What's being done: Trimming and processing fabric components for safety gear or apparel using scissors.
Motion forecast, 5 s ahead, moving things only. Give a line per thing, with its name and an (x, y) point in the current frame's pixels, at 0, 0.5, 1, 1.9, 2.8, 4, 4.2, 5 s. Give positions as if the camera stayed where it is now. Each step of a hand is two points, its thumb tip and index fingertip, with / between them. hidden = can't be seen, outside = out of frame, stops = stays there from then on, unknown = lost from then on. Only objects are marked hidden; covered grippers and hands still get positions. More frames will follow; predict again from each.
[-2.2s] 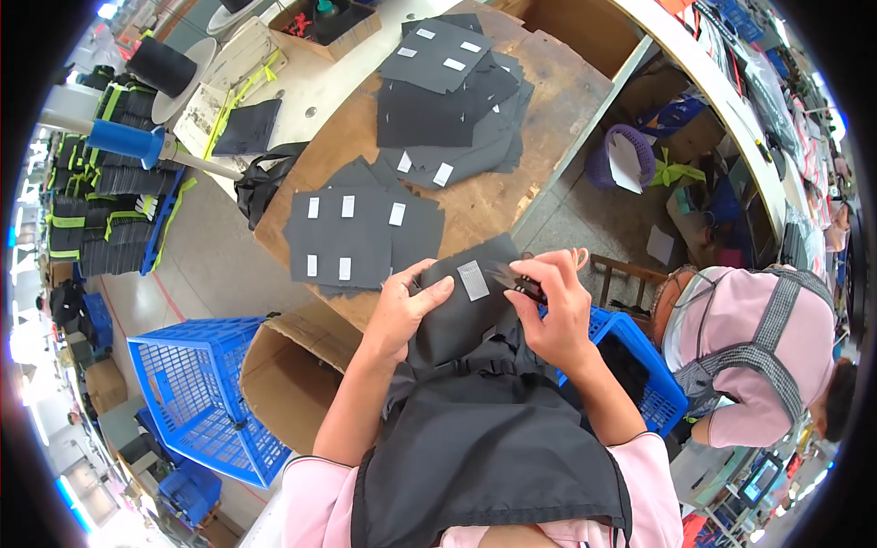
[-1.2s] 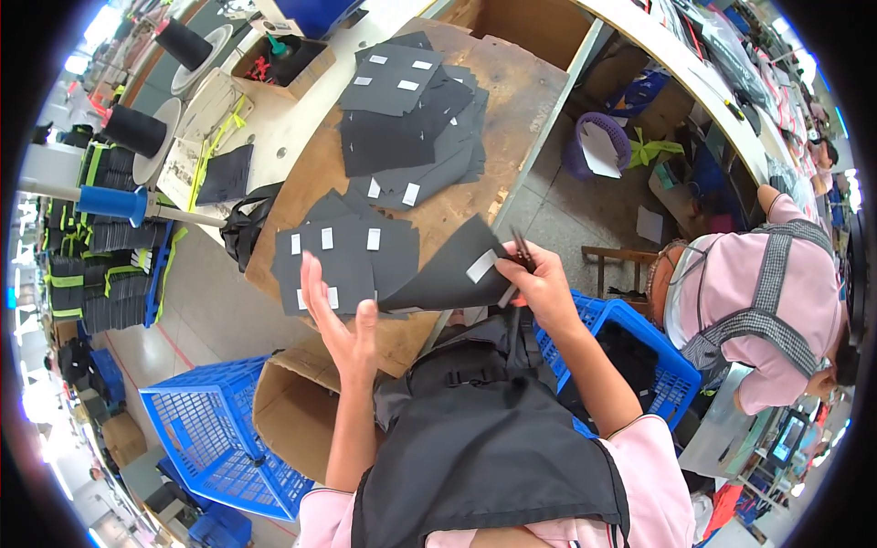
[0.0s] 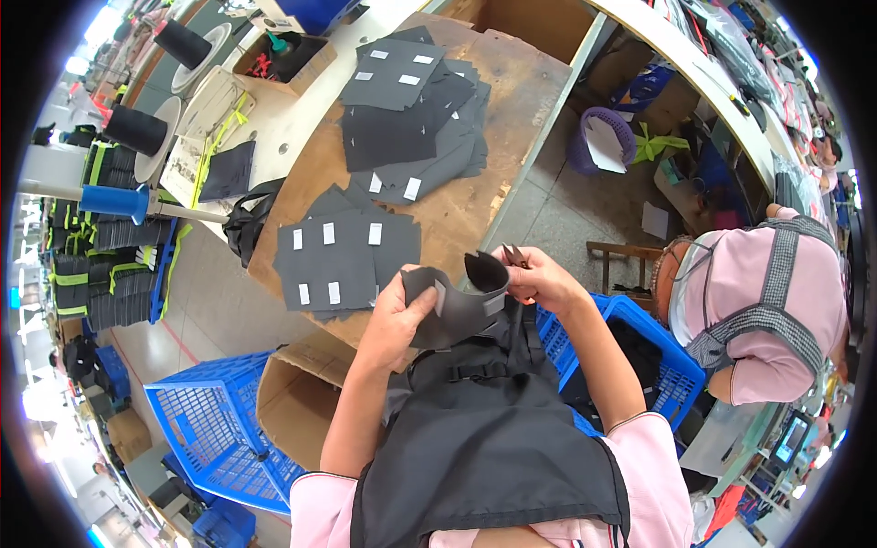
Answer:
thread snips with orange loop: (515, 260) (497, 271) (466, 280) (480, 198) (436, 131) (486, 288) (482, 298) (515, 270)
dark gray fabric panel with four patches: (456, 304) (445, 287) (451, 314) (355, 259) (352, 245) stops
dark gray fabric panel with four patches: (393, 74) (393, 74) (393, 74) (393, 74) (377, 112) (445, 313) (450, 315) (463, 311)
left hand: (441, 296)/(441, 285) (422, 278)/(427, 270) (447, 295)/(439, 279) (325, 271)/(305, 250) (335, 245)/(350, 231) (442, 280)/(429, 257) (446, 281)/(431, 256) (441, 289)/(447, 277)
right hand: (497, 272)/(479, 263) (477, 278)/(486, 255) (470, 290)/(470, 271) (468, 209)/(474, 187) (431, 139)/(421, 121) (487, 297)/(485, 279) (491, 308)/(488, 289) (510, 285)/(513, 262)

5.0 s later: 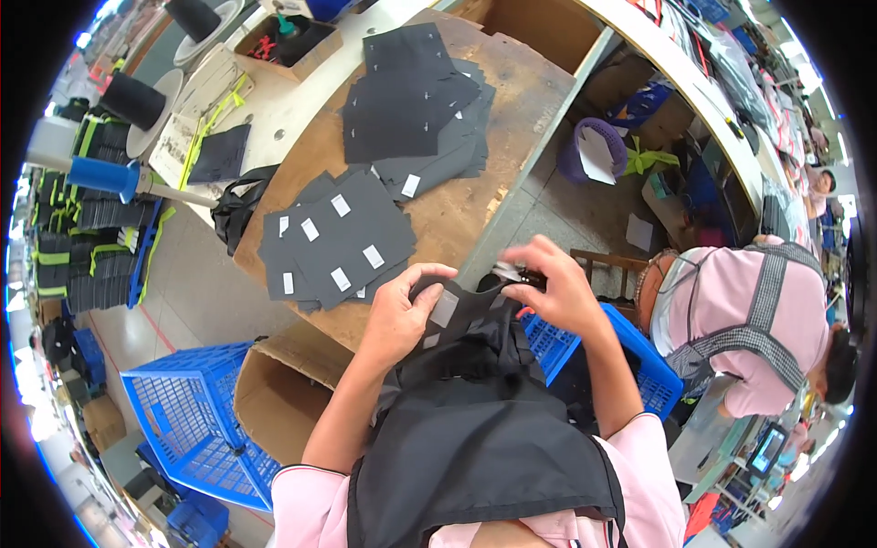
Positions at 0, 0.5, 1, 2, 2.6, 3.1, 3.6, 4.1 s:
thread snips with orange loop: (518, 274) (527, 292) (490, 301) (493, 264) (478, 296) (521, 280) (510, 260) (469, 292)
dark gray fabric panel with four patches: (466, 312) (458, 315) (453, 318) (438, 271) (434, 310) (435, 315) (443, 310) (435, 299)
left hand: (443, 288)/(448, 276) (459, 287)/(461, 291) (455, 295)/(460, 295) (401, 290)/(341, 226) (453, 301)/(450, 289) (448, 302)/(442, 292) (437, 289)/(440, 279) (439, 292)/(439, 287)
right hand: (511, 288)/(517, 266) (505, 294)/(519, 268) (498, 308)/(504, 292) (474, 285)/(472, 267) (487, 307)/(491, 284) (504, 285)/(513, 253) (482, 267)/(489, 272) (475, 303)/(479, 283)

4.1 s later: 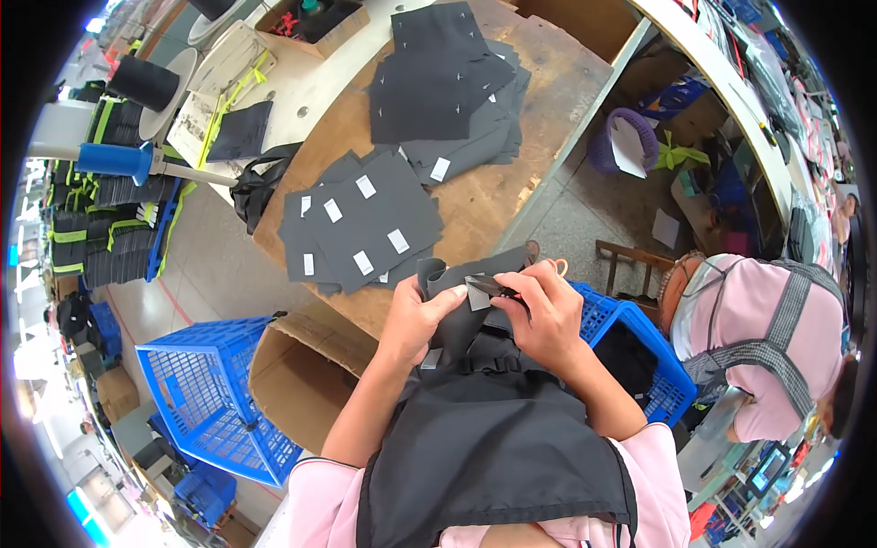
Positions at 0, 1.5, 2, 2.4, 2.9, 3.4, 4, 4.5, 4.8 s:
thread snips with orange loop: (493, 288) (508, 283) (512, 172) (460, 112) (475, 193) (493, 326) (484, 295) (483, 289) (498, 290)
dark gray fabric panel with four patches: (459, 301) (428, 289) (330, 199) (366, 236) stops
dark gray fabric panel with four patches: (419, 99) (419, 99) (419, 99) (417, 99) (412, 200) (448, 268) (456, 300) (456, 309) (458, 308)
left hand: (463, 286)/(463, 281) (456, 285)/(456, 275) (333, 241)/(285, 228) (385, 254)/(360, 223) (379, 224)/(400, 200) (421, 235)/(424, 229) (441, 263)/(423, 267) (450, 272)/(422, 278) (451, 272)/(429, 272)
right hand: (499, 299)/(505, 280) (504, 294)/(507, 274) (498, 182)/(508, 163) (453, 122)/(475, 109) (482, 259)/(449, 247) (504, 326)/(482, 299) (488, 309)/(495, 280) (491, 304)/(491, 283) (498, 297)/(501, 280)

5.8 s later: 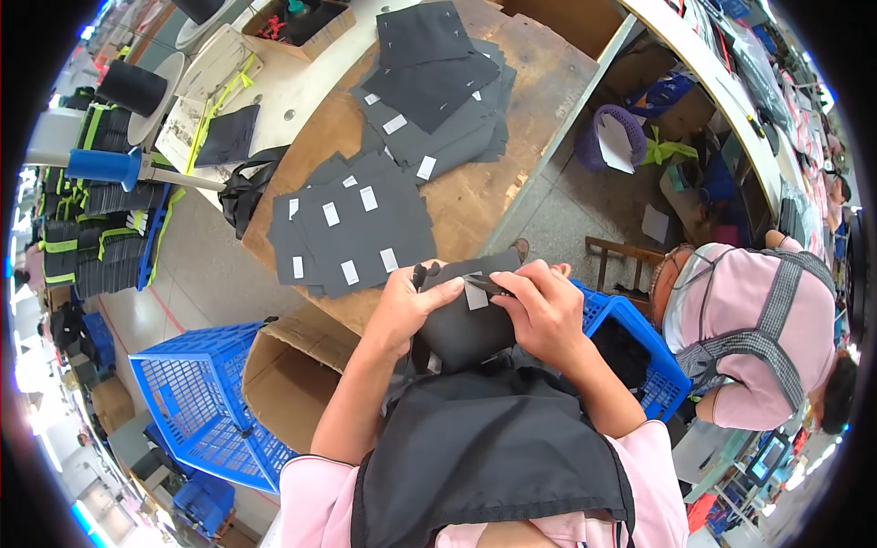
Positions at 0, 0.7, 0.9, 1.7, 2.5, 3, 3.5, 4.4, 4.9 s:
thread snips with orange loop: (489, 286) (523, 282) (533, 253) (491, 285) (522, 263) (506, 290) (491, 289) (495, 292) (486, 144)
dark gray fabric panel with four patches: (466, 315) (449, 262) (450, 248) (448, 304) (462, 302) (459, 302) (451, 303) (450, 298) (360, 237)
left hand: (462, 282)/(460, 281) (402, 252)/(398, 230) (389, 268)/(351, 236) (464, 291)/(460, 275) (448, 270)/(445, 251) (451, 267)/(444, 252) (459, 277)/(453, 251) (448, 276)/(440, 243) (319, 237)/(273, 223)
right hand: (503, 296)/(501, 277) (504, 289)/(499, 286) (510, 259)/(510, 259) (496, 299)/(499, 273) (501, 280)/(489, 266) (497, 300)/(511, 276) (498, 297)/(504, 278) (494, 300)/(498, 282) (478, 152)/(486, 133)

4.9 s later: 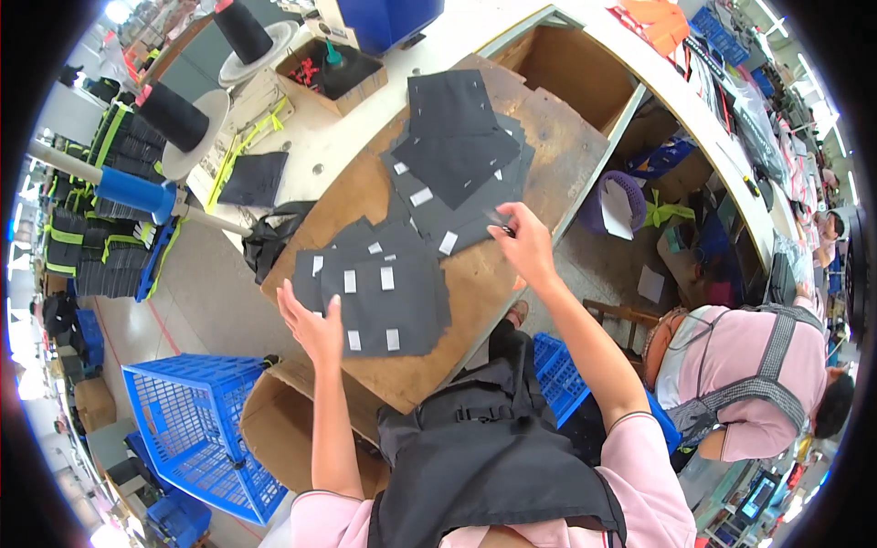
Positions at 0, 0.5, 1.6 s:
thread snips with orange loop: (502, 225) (465, 175) (523, 339)
dark gray fabric panel with four patches: (455, 163) (449, 153) (478, 378)
left hand: (339, 299)/(294, 279) (387, 312)/(357, 286) (476, 353)/(471, 333)
right hand: (494, 232)/(503, 214) (475, 181)/(471, 175) (507, 344)/(521, 320)

